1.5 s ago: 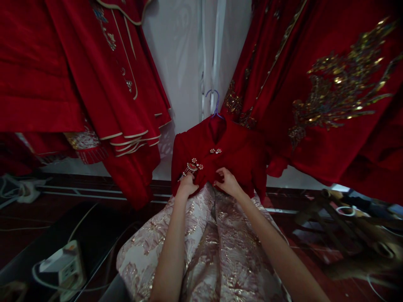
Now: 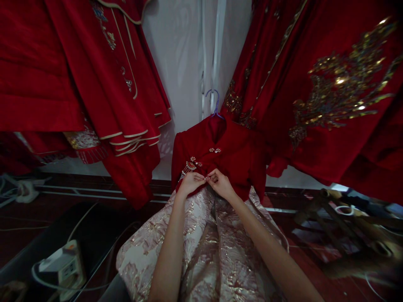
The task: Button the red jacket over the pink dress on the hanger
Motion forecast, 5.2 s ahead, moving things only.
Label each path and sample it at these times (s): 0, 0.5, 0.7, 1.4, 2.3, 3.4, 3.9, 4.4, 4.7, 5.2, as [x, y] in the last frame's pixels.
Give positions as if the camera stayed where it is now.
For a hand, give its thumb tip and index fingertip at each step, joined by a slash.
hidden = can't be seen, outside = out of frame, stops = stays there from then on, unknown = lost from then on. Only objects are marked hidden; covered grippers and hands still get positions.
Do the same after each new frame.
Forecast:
short red jacket: [217, 159] [217, 159] [217, 159] [218, 160] [220, 160] [231, 162] [233, 162] [228, 166] [223, 135] [222, 135]
left hand: [206, 181]/[205, 179] [205, 181]/[204, 180] [201, 182]/[201, 179] [209, 184]/[205, 182] [195, 165]/[196, 163] [218, 153]/[218, 151] [220, 153]/[220, 153] [206, 145]/[200, 150] [201, 132]/[194, 139] [188, 142]/[186, 142]
right hand: [208, 179]/[209, 177] [210, 181]/[210, 178] [219, 179]/[217, 175] [210, 182]/[209, 181] [215, 190]/[213, 189] [238, 196]/[234, 193] [233, 173]/[230, 172] [215, 138]/[223, 136] [246, 137]/[250, 131] [255, 131]/[258, 129]

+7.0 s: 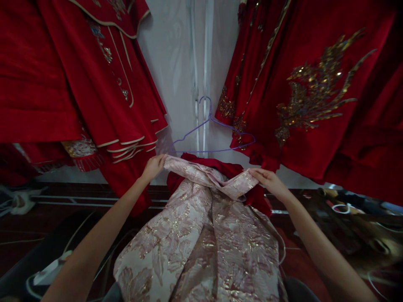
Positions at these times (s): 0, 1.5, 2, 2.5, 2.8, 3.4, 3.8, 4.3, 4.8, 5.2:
short red jacket: [215, 165] [215, 165] [215, 165] [215, 165] [215, 165] [215, 165] [215, 165] [215, 165] [194, 165] [171, 165]
pink brocade dress: [206, 233] [205, 232] [206, 233] [208, 231] [206, 228] [206, 227] [207, 226] stops
left hand: [167, 158]/[168, 158] [213, 160]/[217, 160] [212, 160]/[215, 162] [206, 148]/[210, 150] [167, 149]/[170, 151] [167, 152]/[170, 155] [170, 142]/[174, 145] [173, 149]/[176, 152] unknown
right hand: [251, 172]/[243, 171] [261, 139]/[257, 139] [278, 143]/[275, 141] [237, 134]/[237, 135] [240, 133]/[241, 135] stops

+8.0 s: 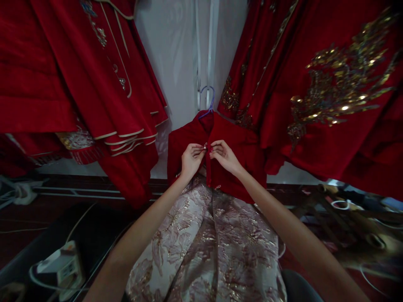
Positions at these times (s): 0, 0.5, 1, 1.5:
left hand: [205, 152]/[202, 147] [206, 156]/[208, 153] [208, 156]/[210, 155] [211, 155]/[213, 155]

